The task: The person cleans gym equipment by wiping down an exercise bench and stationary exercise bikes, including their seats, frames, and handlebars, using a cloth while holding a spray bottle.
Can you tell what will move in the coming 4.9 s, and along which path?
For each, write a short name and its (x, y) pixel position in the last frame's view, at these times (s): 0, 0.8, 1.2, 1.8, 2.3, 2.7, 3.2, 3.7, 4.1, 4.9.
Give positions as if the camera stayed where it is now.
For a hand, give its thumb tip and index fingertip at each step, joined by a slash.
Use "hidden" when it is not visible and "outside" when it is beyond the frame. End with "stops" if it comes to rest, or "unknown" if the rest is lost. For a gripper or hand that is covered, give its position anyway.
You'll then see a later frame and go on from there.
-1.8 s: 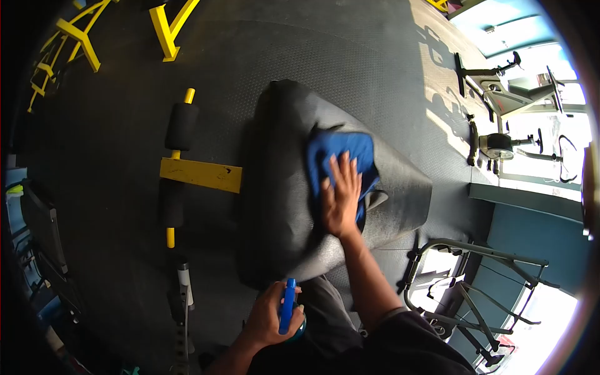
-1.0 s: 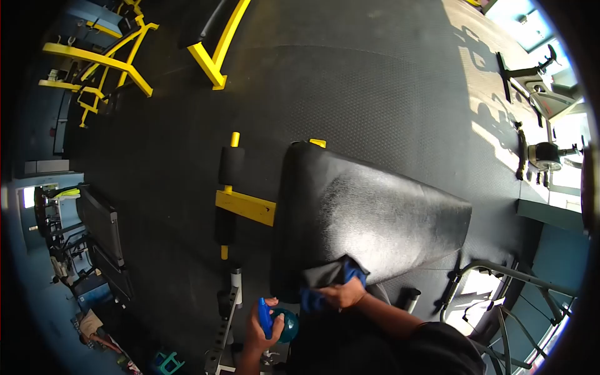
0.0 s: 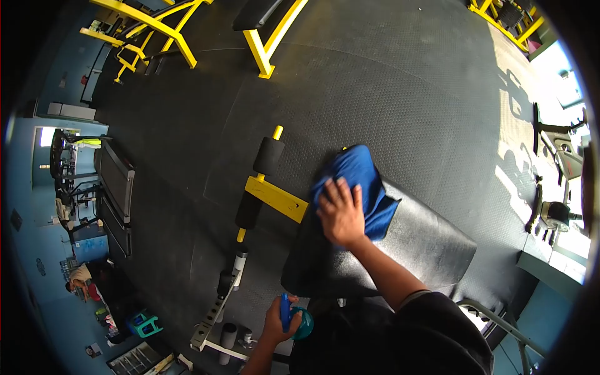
blue and gray cloth: (356, 189) (324, 217) (308, 269) (339, 280) (382, 281) (428, 287) (386, 294) (414, 287) (452, 282) (469, 237)
teal spray bottle with blue trigger: (294, 320) (280, 346) (251, 353) (274, 354) (352, 336) (348, 331) (327, 325) (374, 325) (434, 308) (461, 294)
left hand: (299, 314)/(293, 301) (284, 341)/(277, 329) (253, 349)/(249, 339) (277, 351)/(273, 340) (354, 332)/(355, 320) (351, 328)/(354, 316) (331, 324)/(338, 313) (375, 324)/(381, 315) (432, 310)/(435, 302) (460, 296)/(460, 288)
right hand: (321, 209)/(322, 190) (292, 247)/(296, 238) (285, 292)/(282, 279) (332, 303)/(323, 296) (375, 300)/(371, 296) (413, 303)/(411, 300) (384, 295)/(378, 291) (419, 289)/(413, 291) (456, 283)/(451, 282) (474, 237)/(469, 238)

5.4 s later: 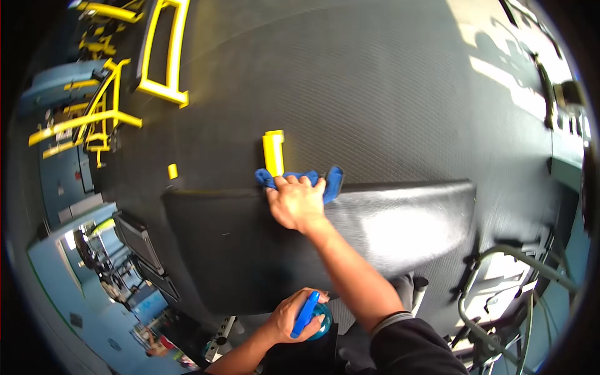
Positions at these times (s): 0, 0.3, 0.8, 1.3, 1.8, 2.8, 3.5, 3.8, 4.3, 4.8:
blue and gray cloth: (302, 180) (193, 188) (175, 286) outside outside hidden hidden hidden outside outside
teal spray bottle with blue trigger: (311, 320) (197, 322) (199, 334) outside outside hidden hidden hidden outside outside
left hand: (320, 318)/(323, 299) (203, 322)/(199, 307) (200, 333)/(197, 316) outside outside unknown
right hand: (274, 189)/(283, 185) (164, 194)/(176, 190) (168, 278)/(169, 278) outside outside unknown

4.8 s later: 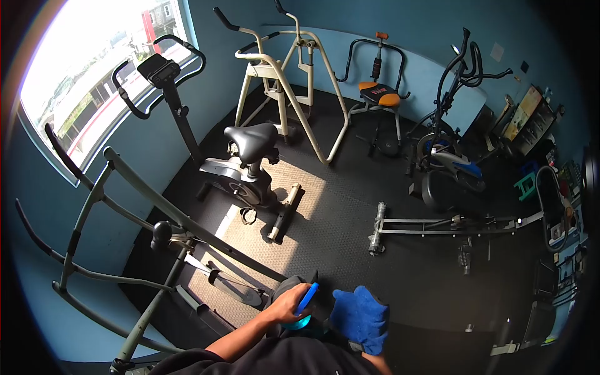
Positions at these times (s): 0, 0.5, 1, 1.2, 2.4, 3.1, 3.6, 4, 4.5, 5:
blue and gray cloth: (360, 317) (368, 172) (351, 114) (337, 90) (224, 140) (251, 148) (245, 153) (252, 155) (263, 138) (237, 137)
teal spray bottle with blue trigger: (301, 310) (304, 182) (312, 138) (306, 128) (280, 122) (284, 128) (291, 129) (302, 131) (296, 125) (271, 116)
left hand: (312, 312)/(313, 288) (314, 180)/(311, 164) (317, 134)/(308, 124) (309, 123)/(299, 117) (275, 123)/(266, 130) (278, 126)/(268, 137) (286, 128)/(274, 134) (297, 130)/(283, 137) (292, 124)/(282, 132) (267, 115)/(258, 124)
right hand: (343, 310)/(346, 306) (368, 160)/(371, 163) (341, 114)/(343, 115) (329, 90)/(332, 88) (239, 138)/(226, 143) (250, 150)/(239, 160) (269, 153)/(257, 162) (271, 150)/(264, 160) (277, 127)/(272, 133) (240, 138)/(236, 144)

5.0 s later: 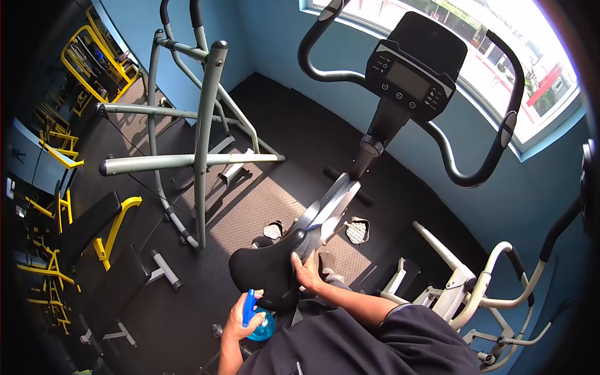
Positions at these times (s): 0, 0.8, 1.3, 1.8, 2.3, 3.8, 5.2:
blue and gray cloth: (309, 248) (261, 321) (329, 275) (307, 226) (303, 209) (281, 246) (310, 206)
teal spray bottle with blue trigger: (257, 320) (241, 334) (209, 311) (227, 212) (247, 219) (246, 230) (247, 232)
left hand: (264, 315)/(258, 295) (247, 331)/(242, 313) (207, 304)/(195, 283) (229, 210)/(220, 195) (249, 222)/(247, 214) (256, 227)/(253, 224) (257, 229)/(255, 227)
right hand: (293, 254)/(305, 243) (268, 312)/(259, 312) (346, 284)/(332, 265) (305, 240)/(306, 235) (298, 213)/(302, 208) (273, 254)/(277, 256) (306, 209)/(310, 211)

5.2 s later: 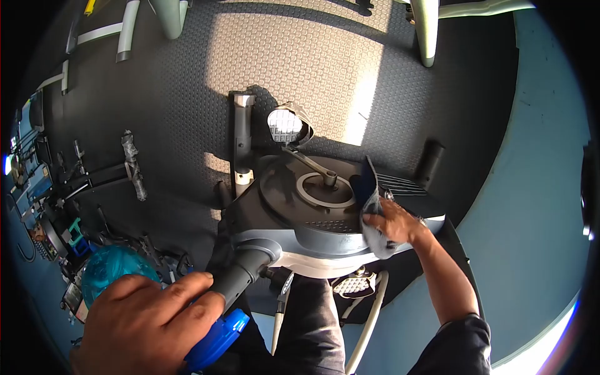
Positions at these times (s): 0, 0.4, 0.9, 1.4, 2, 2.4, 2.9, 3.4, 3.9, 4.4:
blue and gray cloth: (375, 214) (332, 173) (330, 177) (376, 189) (401, 202) (418, 197) (396, 205) (387, 181) (425, 196) (392, 218)
teal spray bottle with blue trigger: (164, 305) (150, 281) (159, 290) (159, 296) (179, 300) (248, 267) (272, 214) (294, 195) (288, 195) (281, 194)
left hand: (206, 328)/(207, 302) (197, 302)/(187, 279) (192, 320)/(190, 285) (198, 322)/(196, 293) (219, 327)/(218, 308) (261, 310)/(291, 274) (273, 242)/(311, 223) (294, 236)/(328, 209) (289, 236)/(320, 206) (290, 237)/(318, 202)
right hand: (366, 220)/(363, 210) (305, 176)/(293, 166) (298, 167)/(298, 159) (355, 205)/(356, 194) (394, 209)/(391, 199) (403, 197)/(409, 194) (390, 219)/(399, 206) (374, 186)/(374, 183) (410, 179)/(418, 187) (387, 218)/(404, 214)

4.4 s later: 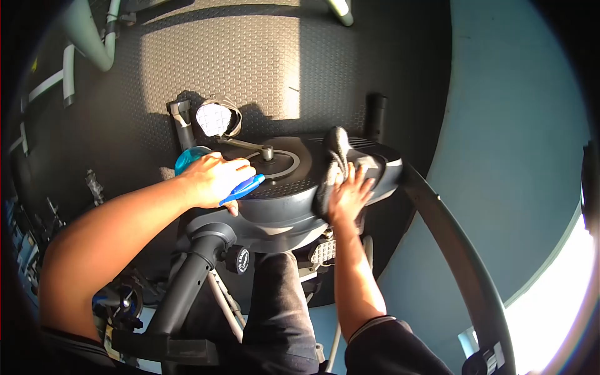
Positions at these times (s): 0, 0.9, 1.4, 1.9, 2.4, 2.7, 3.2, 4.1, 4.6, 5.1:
blue and gray cloth: (339, 173) (262, 202) (258, 206) (238, 203) (239, 238) (321, 234) (312, 243) (274, 238) (267, 191) (318, 188)
teal spray bottle with blue trigger: (214, 175) (159, 213) (127, 240) (160, 249) (150, 244) (162, 262) (184, 289) (192, 264) (211, 256) (222, 262)
left hand: (233, 214)/(250, 173) (179, 244)/(187, 200) (152, 263)/(139, 223) (183, 267)/(171, 233) (174, 255)/(182, 240) (190, 292)/(196, 272) (188, 289)/(195, 272) (193, 264)/(205, 254) (214, 255)/(222, 247) (219, 261)/(222, 262)
right hand: (333, 175)/(352, 167) (226, 220)/(217, 195) (256, 249)/(233, 226) (250, 236)/(224, 213) (217, 256)/(233, 243) (296, 232)/(309, 232) (292, 245)/(297, 230) (249, 241)/(257, 230) (266, 192)/(256, 175) (292, 191)/(297, 187)

